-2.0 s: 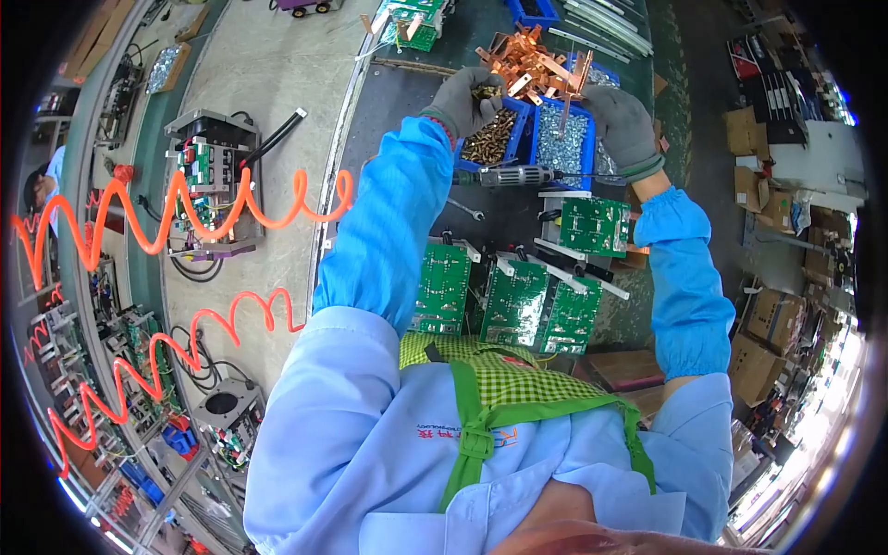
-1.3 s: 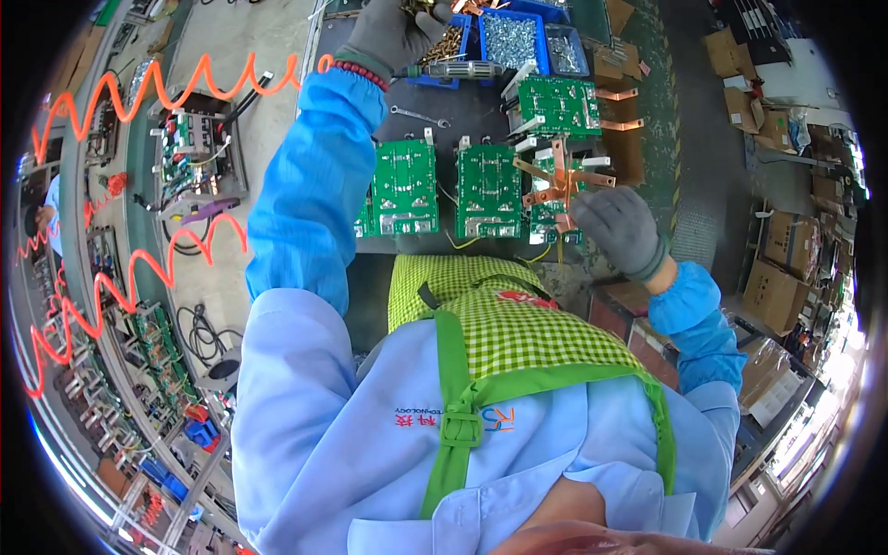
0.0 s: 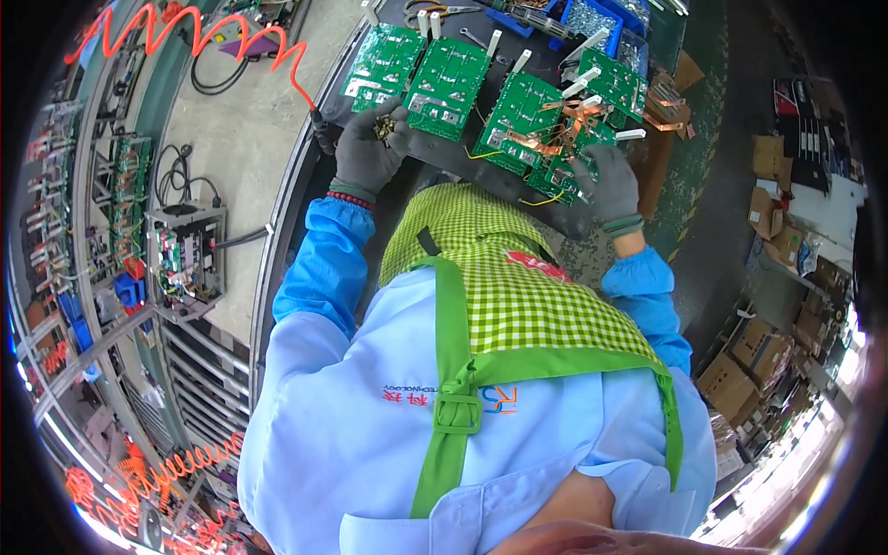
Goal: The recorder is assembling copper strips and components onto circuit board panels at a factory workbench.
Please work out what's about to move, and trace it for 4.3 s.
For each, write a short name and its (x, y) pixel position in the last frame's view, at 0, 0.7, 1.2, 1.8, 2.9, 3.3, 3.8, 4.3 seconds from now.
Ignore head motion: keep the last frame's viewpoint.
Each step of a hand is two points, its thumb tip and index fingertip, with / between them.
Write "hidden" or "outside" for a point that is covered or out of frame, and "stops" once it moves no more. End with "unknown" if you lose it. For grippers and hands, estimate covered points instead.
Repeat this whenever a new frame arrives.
handful of brass bolts: (384, 126) (348, 132) hidden hidden hidden hidden hidden hidden
bent copper strip: hidden (559, 134) (368, 108) (366, 110) (347, 131) (344, 142) (342, 138) (350, 136)
left hand: (384, 109)/(402, 100) (337, 115)/(347, 113) (376, 109)/(382, 107) (365, 105)/(374, 108) (345, 115)/(355, 119) (338, 124)/(347, 130) (344, 117)/(350, 123) (350, 117)/(356, 125)
right hand: (577, 166)/(587, 151) (555, 172)/(560, 162) (388, 131)/(390, 125) (374, 128)/(373, 125) (640, 71)/(641, 61) (629, 74)/(627, 65) (598, 47)/(594, 38) (593, 44)/(591, 38)

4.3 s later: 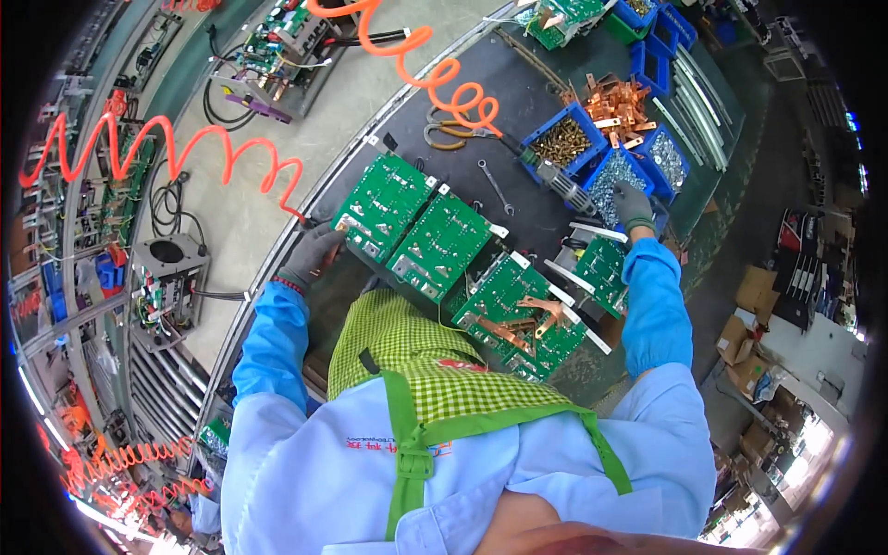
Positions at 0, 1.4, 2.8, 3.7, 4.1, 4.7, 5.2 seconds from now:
bent copper strip: hidden hidden hidden hidden hidden (506, 342) (401, 293)
left hand: (340, 228)/(345, 235) (368, 227)/(372, 234) (367, 230)/(374, 232) (351, 220)/(356, 221) (335, 222)/(348, 226) (369, 262)/(384, 258) (379, 254)/(389, 251)
right hand: (615, 194)/(616, 185) (361, 220)/(363, 213) (360, 224)/(365, 210) (345, 226)/(357, 213) (480, 305)/(502, 290) (525, 346)/(529, 341) (419, 312)/(425, 307)

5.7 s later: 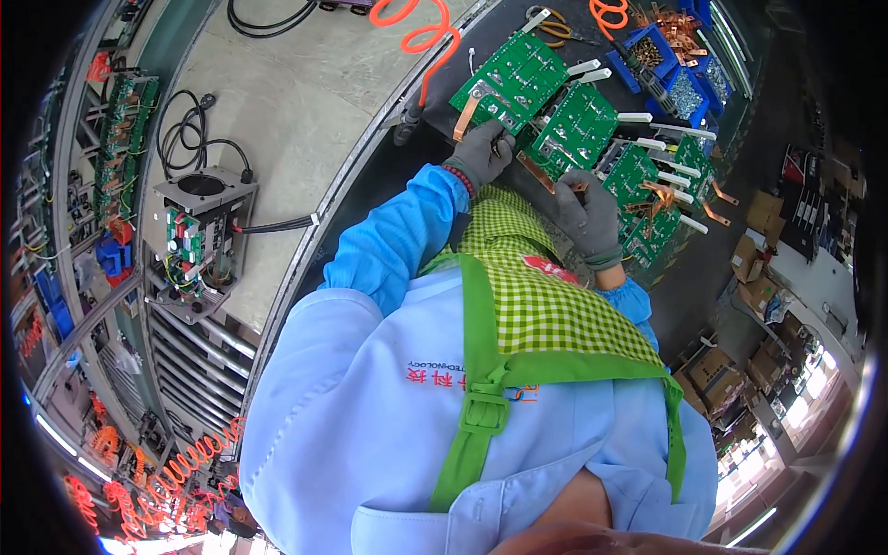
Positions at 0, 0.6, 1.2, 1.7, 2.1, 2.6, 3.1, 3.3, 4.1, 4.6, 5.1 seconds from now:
bent copper strip: (537, 173) (519, 140) (497, 144) (473, 142) (465, 155) (469, 151) (472, 150) (472, 150) (484, 146) (498, 135) (496, 144)
left hand: (496, 119)/(504, 125) (496, 129)/(502, 133) (502, 129)/(502, 138) (482, 130)/(478, 134) (472, 135)/(474, 137) (476, 130)/(479, 134) (476, 132)/(476, 135) (477, 132)/(478, 134) (495, 131)/(491, 137) (500, 137)/(503, 138) (507, 128)/(508, 133)
right hand: (560, 188)/(563, 184) (528, 163)/(538, 160) (541, 175)/(545, 150) (718, 137)/(721, 130) (683, 136)/(684, 126) (687, 134)/(687, 129) (668, 117)/(664, 110) (669, 117)/(663, 109) (710, 101)/(711, 96) (519, 123)/(520, 114) (524, 122)/(523, 110)

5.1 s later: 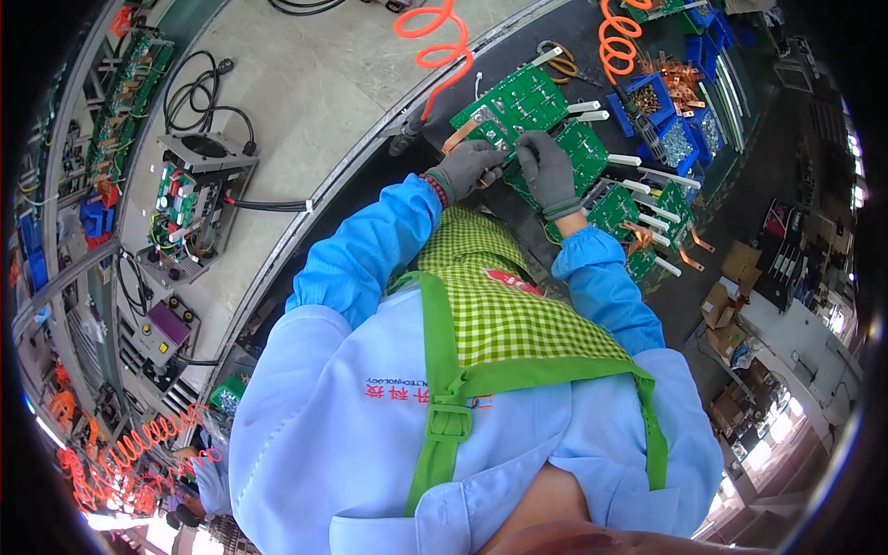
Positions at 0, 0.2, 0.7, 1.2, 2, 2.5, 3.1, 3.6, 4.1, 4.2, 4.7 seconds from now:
bent copper strip: (490, 169) (489, 172) (488, 177) (487, 177) (483, 176) (480, 176) hidden hidden (472, 169) (490, 169) (481, 178)
left hand: (503, 156)/(503, 160) (505, 157)/(505, 162) (504, 157)/(504, 161) (506, 159)/(506, 163) (502, 158)/(502, 162) (496, 160)/(496, 164) (497, 162)/(497, 164) (498, 161)/(497, 162) (469, 173)/(473, 168) (498, 155)/(499, 156) (492, 162)/(494, 164)
right hand: (520, 152)/(521, 141) (518, 152)/(518, 142) (510, 155)/(511, 146) (511, 153)/(513, 143) (506, 152)/(510, 143) (502, 155)/(508, 147) (501, 156)/(503, 149) (502, 154)/(508, 148) (489, 160)/(500, 141) (509, 155)/(521, 147) (503, 169)/(512, 164)

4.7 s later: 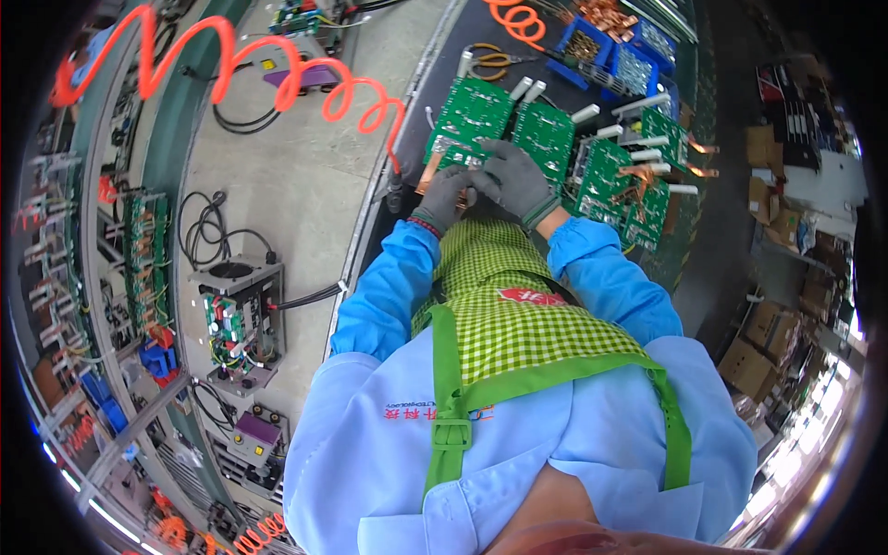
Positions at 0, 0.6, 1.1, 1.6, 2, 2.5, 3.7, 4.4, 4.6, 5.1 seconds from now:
handful of brass bolts: hidden (484, 232) (491, 215) hidden hidden hidden hidden hidden hidden hidden
bent copper strip: hidden hidden hidden (565, 188) (525, 187) (523, 194) (489, 212) stops
left hand: (472, 176)/(475, 177) (485, 214)/(493, 210) (494, 191)/(500, 187) (504, 178)/(509, 178) (517, 187)/(521, 180) (522, 180)/(525, 180) (488, 198)/(493, 201) (493, 192)/(496, 196) stops
right hand: (480, 178)/(487, 170) (643, 190)/(647, 180) (642, 176)/(638, 168) (589, 180)/(595, 179) (536, 203)/(548, 202) (523, 219)/(532, 210) (653, 110)/(649, 103) (652, 102)/(650, 99) (653, 76)/(651, 74) (615, 83)/(612, 74)

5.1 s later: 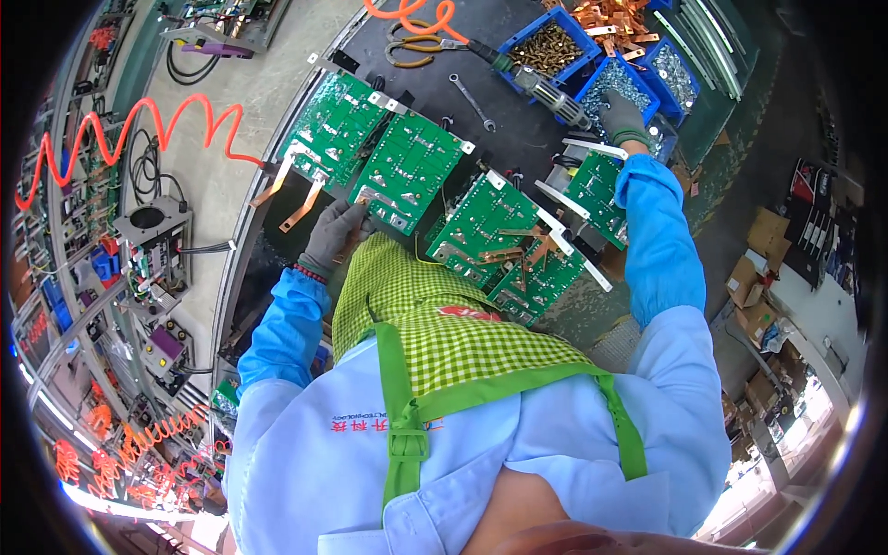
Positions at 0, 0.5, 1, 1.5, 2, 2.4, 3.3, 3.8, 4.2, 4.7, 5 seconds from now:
bent copper strip: (355, 219) (363, 217) (377, 206) (380, 210) (382, 210) (385, 213) (384, 213) (388, 211) (368, 215) (370, 215) (358, 208)
left hand: (361, 202)/(370, 203) (370, 199)/(376, 204) (385, 199)/(387, 201) (390, 196)/(392, 196) (392, 194)/(394, 198) (393, 197)/(396, 201) (392, 200)/(397, 202) (395, 199)/(400, 200) (384, 206)/(390, 202) (377, 201)/(380, 199) (360, 201)/(363, 193)
right hand: (601, 107)/(604, 96) (586, 108)/(587, 96) (382, 190)/(386, 182) (380, 188)/(390, 178) (388, 183)/(390, 176) (383, 195)/(384, 187) (379, 189)/(383, 181) (387, 189)/(399, 177) (374, 203)/(389, 192) (396, 236)/(408, 217) (529, 245)/(535, 228)

